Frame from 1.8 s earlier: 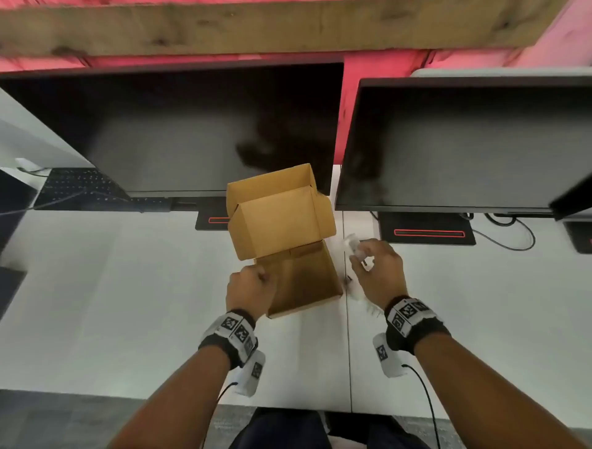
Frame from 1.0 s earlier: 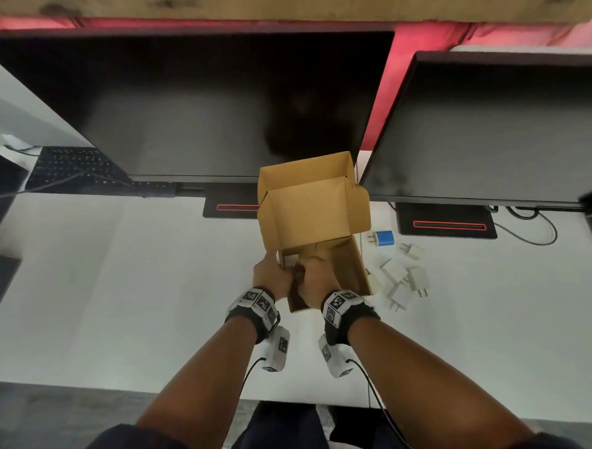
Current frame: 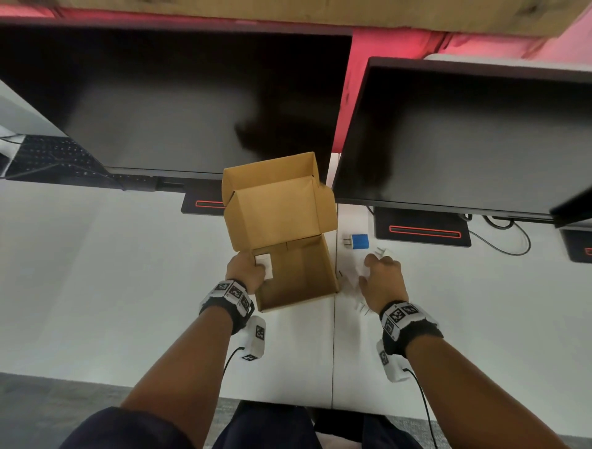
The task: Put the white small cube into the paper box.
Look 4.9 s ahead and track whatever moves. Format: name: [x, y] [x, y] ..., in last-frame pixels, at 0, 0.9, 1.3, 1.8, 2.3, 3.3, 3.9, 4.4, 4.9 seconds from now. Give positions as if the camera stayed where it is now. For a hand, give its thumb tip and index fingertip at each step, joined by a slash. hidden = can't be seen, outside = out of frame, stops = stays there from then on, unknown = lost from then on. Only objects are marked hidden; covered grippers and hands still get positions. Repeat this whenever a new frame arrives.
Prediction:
white cube charger: [364, 270] [285, 264] [277, 257] stops
white cube charger: [388, 283] [388, 283] [388, 283] [388, 283] [388, 278] [292, 255] stops
white cube charger: [367, 297] [367, 297] [367, 297] [367, 297] [367, 297] [367, 297] [367, 297] [379, 278] hidden
left hand: [257, 267]/[259, 266] [258, 269]/[260, 266] [269, 260]/[263, 264] [276, 258]/[261, 266] stops
right hand: [361, 275]/[367, 264] [280, 268]/[288, 267] [286, 269]/[279, 266] [334, 260]/[332, 261] [381, 279]/[393, 269] [292, 263]/[294, 258] [355, 275]/[358, 261] [366, 283]/[379, 261] [311, 255]/[311, 250]

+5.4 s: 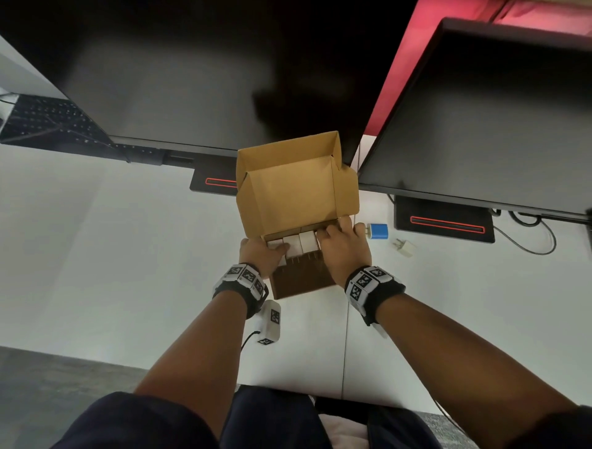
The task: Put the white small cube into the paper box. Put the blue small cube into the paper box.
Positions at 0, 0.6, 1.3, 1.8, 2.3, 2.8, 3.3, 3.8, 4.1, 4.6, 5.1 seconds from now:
white cube charger: hidden hidden [368, 277] [338, 252] [318, 263] [300, 274] [284, 283] stops
blue cube charger: [378, 231] [378, 231] [378, 231] [378, 231] [378, 231] [378, 231] [367, 230] [375, 230] [318, 264] [301, 281] [298, 281]
left hand: [288, 242]/[271, 241] [276, 251]/[272, 248] [278, 248]/[275, 244] [273, 253]/[273, 252] [273, 251]/[270, 247] [273, 251]/[269, 246] [280, 250]/[276, 244] stops
right hand: [325, 250]/[326, 241] [334, 263]/[336, 255] [361, 291]/[364, 261] [332, 265]/[331, 242] [287, 285]/[286, 267] [295, 281]/[285, 270] [360, 233]/[363, 224] [368, 232]/[371, 222] [311, 259]/[313, 255] [310, 277]/[306, 270] [302, 278]/[298, 264]

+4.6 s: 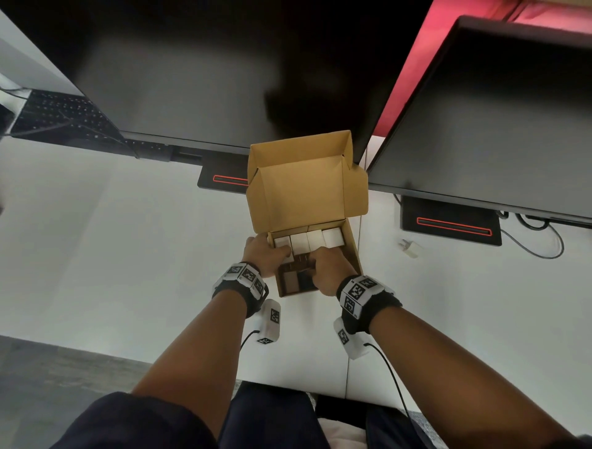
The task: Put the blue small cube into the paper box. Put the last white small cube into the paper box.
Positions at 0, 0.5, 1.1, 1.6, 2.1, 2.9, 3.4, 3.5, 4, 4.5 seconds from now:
small white plug charger: [412, 248] [412, 248] [412, 248] [412, 248] [412, 248] [406, 246] [340, 256] [324, 264] [323, 272] [322, 280]
left hand: [286, 250]/[280, 244] [287, 248]/[280, 242] [287, 248]/[278, 240] [286, 248]/[279, 243] [284, 248]/[279, 246] [289, 245]/[283, 243] [289, 243]/[285, 241] [289, 244]/[285, 241] [284, 243]/[284, 237] [241, 244]/[257, 226]
right hand: [315, 276]/[312, 269] [308, 277]/[304, 262] [309, 270]/[304, 259] [315, 276]/[304, 272] [297, 279]/[285, 272] [407, 257]/[403, 242] [334, 260]/[343, 259] [319, 267]/[324, 264] [309, 277]/[319, 275] [365, 200]/[364, 196]

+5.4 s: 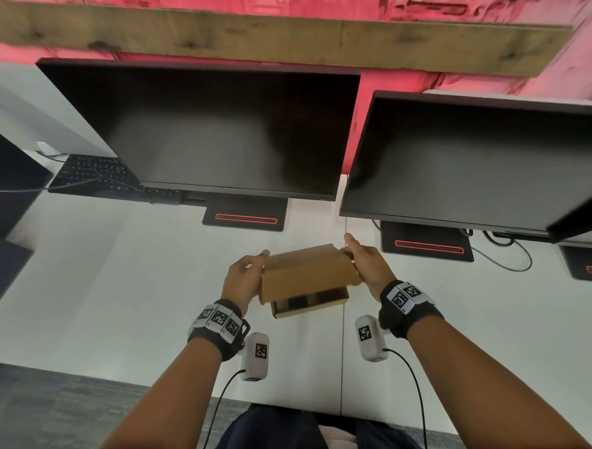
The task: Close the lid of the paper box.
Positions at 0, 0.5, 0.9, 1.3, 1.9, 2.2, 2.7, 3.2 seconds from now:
brown cardboard box: [308, 279] [310, 295] [308, 292] [319, 282] [325, 283] [325, 281] [326, 272] [329, 260]
left hand: [269, 250]/[268, 265] [279, 284]/[266, 273] [279, 281]/[270, 263] [295, 282]/[286, 263] [294, 293]/[291, 309] [296, 297]/[293, 307] [300, 297]/[302, 267] [299, 284]/[302, 261]
right hand: [346, 234]/[337, 259] [332, 272]/[338, 270] [338, 278]/[342, 277] [347, 283]/[353, 282] [354, 306]/[357, 305] [355, 305]/[356, 302] [358, 299]/[355, 271] [359, 285]/[357, 280]

